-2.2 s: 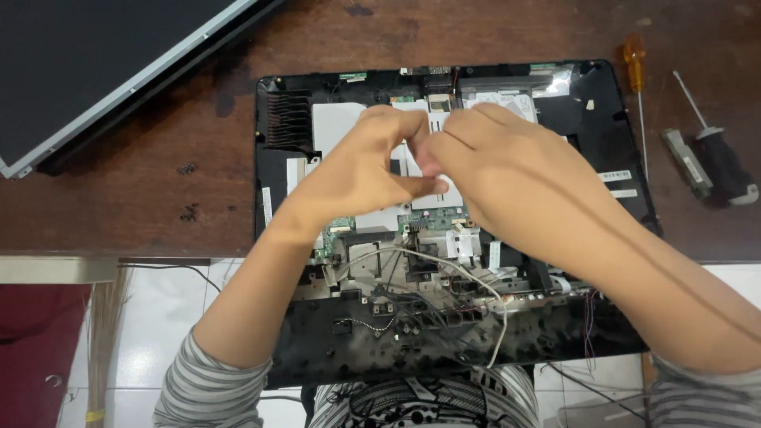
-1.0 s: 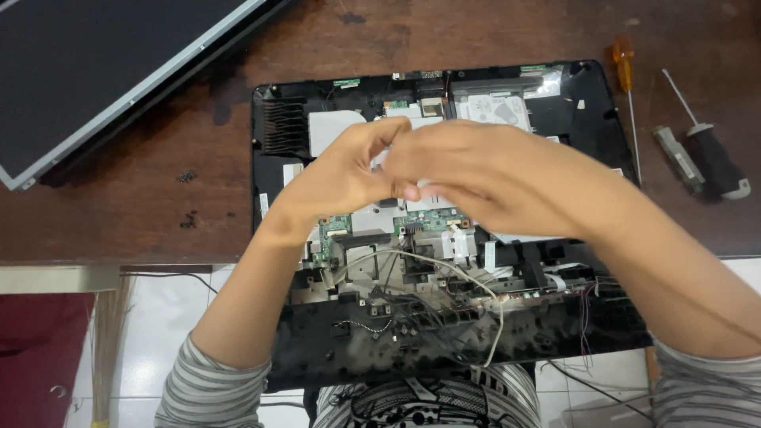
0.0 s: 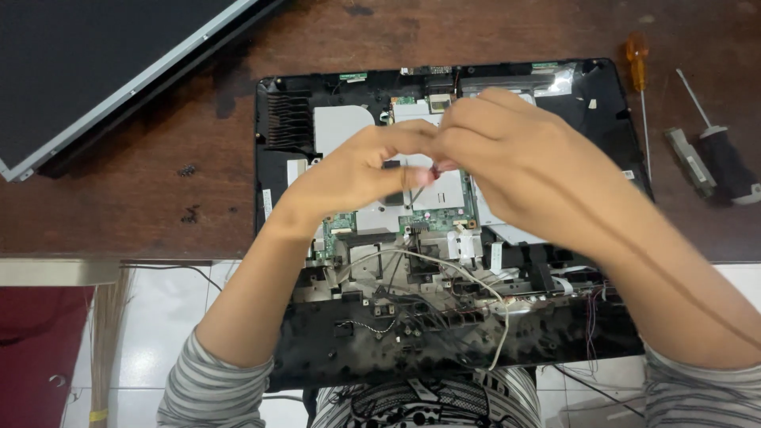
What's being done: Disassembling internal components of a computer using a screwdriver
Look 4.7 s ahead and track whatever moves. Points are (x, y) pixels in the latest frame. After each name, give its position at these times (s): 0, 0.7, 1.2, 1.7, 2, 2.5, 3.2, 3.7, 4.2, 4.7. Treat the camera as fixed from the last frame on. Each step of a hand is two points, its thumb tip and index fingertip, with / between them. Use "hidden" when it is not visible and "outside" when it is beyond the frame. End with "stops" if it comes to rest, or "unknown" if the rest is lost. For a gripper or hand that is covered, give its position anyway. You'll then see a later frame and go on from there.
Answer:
left hand: (438, 177)/(460, 166) (440, 183)/(448, 184) (433, 176)/(457, 164) (438, 182)/(444, 169) (448, 189)/(439, 166) (434, 177)/(451, 159) (446, 192)/(416, 173) (431, 167)/(454, 143) (449, 192)/(423, 164) (438, 187)/(427, 175)
right hand: (492, 150)/(443, 164) (454, 154)/(438, 194) (498, 138)/(436, 154) (446, 150)/(423, 148) (458, 171)/(399, 158) (457, 160)/(404, 134) (484, 156)/(405, 191) (443, 153)/(424, 160) (424, 178)/(430, 141) (489, 160)/(442, 205)

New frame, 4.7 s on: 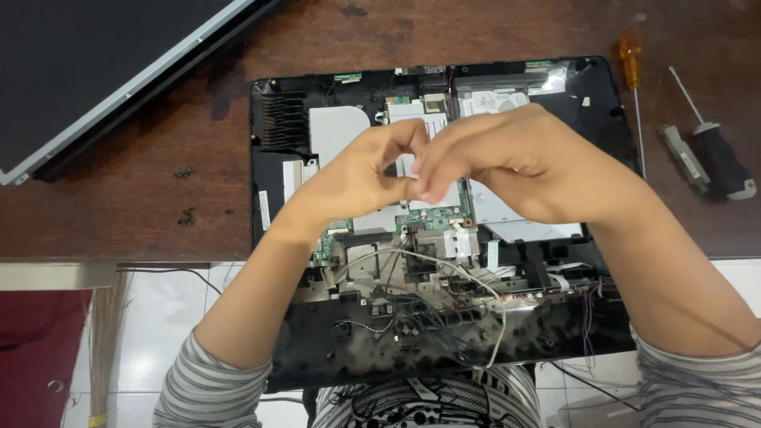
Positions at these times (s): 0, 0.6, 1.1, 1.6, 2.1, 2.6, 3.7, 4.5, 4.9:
screwdriver with clear handle and red collar: (427, 172) (427, 177) (425, 172) (419, 171) (433, 176) (428, 170) (402, 170) (398, 167) (396, 177)
left hand: (433, 186)/(421, 174) (437, 187)/(440, 182) (442, 189)/(453, 166) (443, 183)/(442, 159) (436, 188)/(452, 172) (445, 193)/(433, 177) (416, 181)/(392, 174) (413, 185)/(408, 177) (418, 196)/(392, 175)
right hand: (482, 159)/(435, 204) (440, 167)/(413, 164) (430, 150)/(408, 141) (422, 178)/(394, 143) (454, 162)/(419, 142) (422, 157)/(413, 133) (420, 151)/(397, 158) (413, 159)/(378, 130) (426, 153)/(393, 170)

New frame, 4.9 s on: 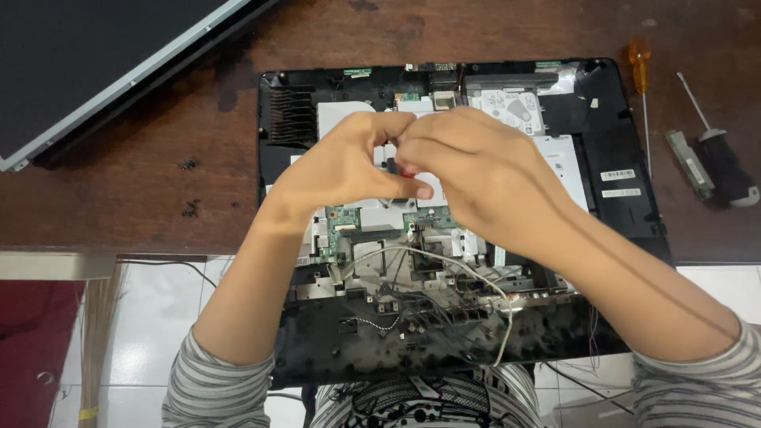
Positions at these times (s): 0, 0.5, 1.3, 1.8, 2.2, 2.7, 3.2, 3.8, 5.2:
screwdriver with clear handle and red collar: (408, 172) (415, 172) (417, 172) (417, 168) (420, 164) (438, 172) (434, 174) stops
left hand: (429, 193)/(404, 171) (427, 190)/(410, 180) (433, 191)/(443, 165) (427, 177)/(431, 172) (440, 185)/(418, 167) (442, 171)/(454, 165) (442, 173)/(447, 170) (439, 173)/(450, 168) (435, 176)/(427, 167)
right hand: (440, 150)/(407, 166) (418, 161)/(389, 143) (441, 164)/(396, 148) (433, 154)/(404, 156) (427, 145)/(400, 140) (487, 141)/(433, 165) (484, 141)/(430, 170) (481, 139)/(428, 168) (435, 151)/(425, 134)

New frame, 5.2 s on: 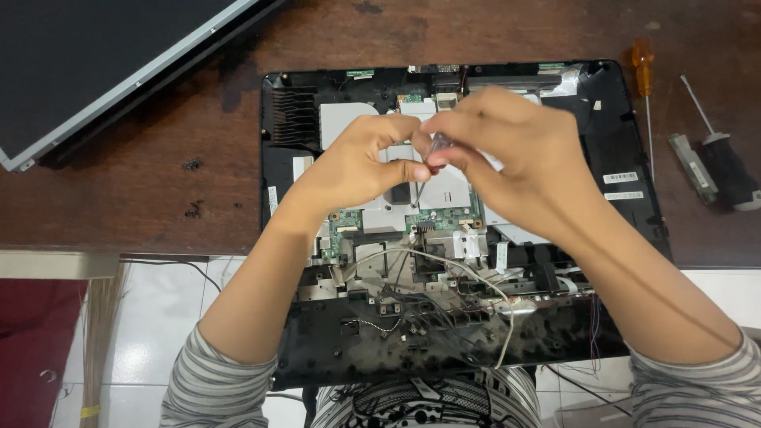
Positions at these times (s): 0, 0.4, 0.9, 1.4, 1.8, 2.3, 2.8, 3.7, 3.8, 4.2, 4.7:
screwdriver with clear handle and red collar: (432, 169) (431, 176) (436, 171) (442, 177) (444, 172) (426, 178) (421, 176) (418, 166) (417, 156) (463, 111) (450, 127)
left hand: (436, 174)/(428, 165) (443, 184)/(449, 177) (454, 188)/(427, 170) (456, 203)/(424, 170) (437, 174)/(461, 170) (435, 195)/(441, 185) (431, 191)/(429, 183) (421, 195)/(415, 137) (416, 205)/(409, 157) (401, 214)/(402, 165) (401, 206)/(382, 189)
right hand: (436, 149)/(427, 132) (448, 191)/(429, 188) (439, 151)/(426, 145) (469, 162)/(428, 170) (472, 141)/(447, 150) (439, 183)/(415, 159) (435, 163)/(412, 160) (449, 139)/(406, 143) (424, 169)/(396, 120) (486, 93)/(494, 80) (457, 113)/(463, 106)

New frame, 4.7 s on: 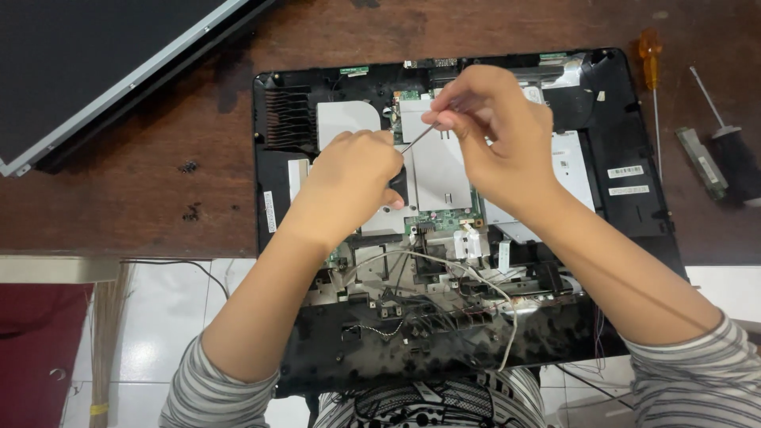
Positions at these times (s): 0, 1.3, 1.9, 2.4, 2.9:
screwdriver with clear handle and red collar: (438, 121) (416, 124) stops
left hand: (395, 202)/(375, 186) (411, 154)/(393, 170) (427, 132)/(430, 134) (421, 130)/(429, 104) (421, 128)/(417, 93)
right hand: (445, 106)/(451, 100) (421, 109)/(400, 100) (435, 97)/(400, 103) (441, 82)/(402, 86) (409, 96)/(393, 79)

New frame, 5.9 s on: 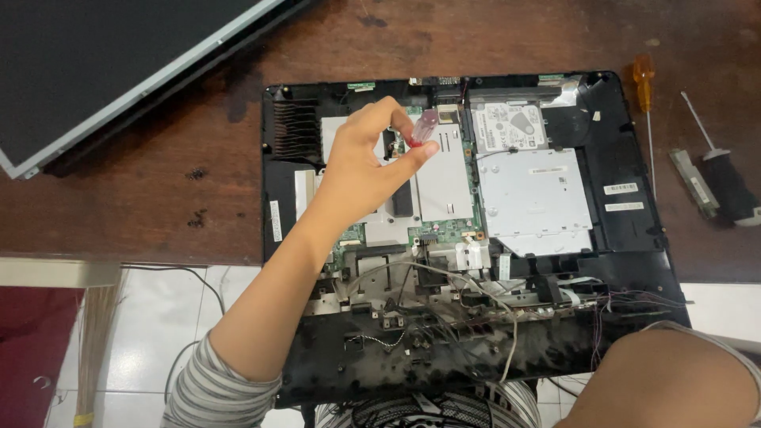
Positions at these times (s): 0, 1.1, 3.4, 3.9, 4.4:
screwdriver with clear handle and red collar: (415, 141) (302, 75) hidden (507, 406) (564, 357)
silver metal heatsink plate: (400, 176) (407, 141) (131, 16) stops
left hand: (430, 151)/(408, 141) (319, 76)/(324, 60) (506, 333)/(535, 320) (535, 426)/(502, 416) (464, 380)/(469, 351)

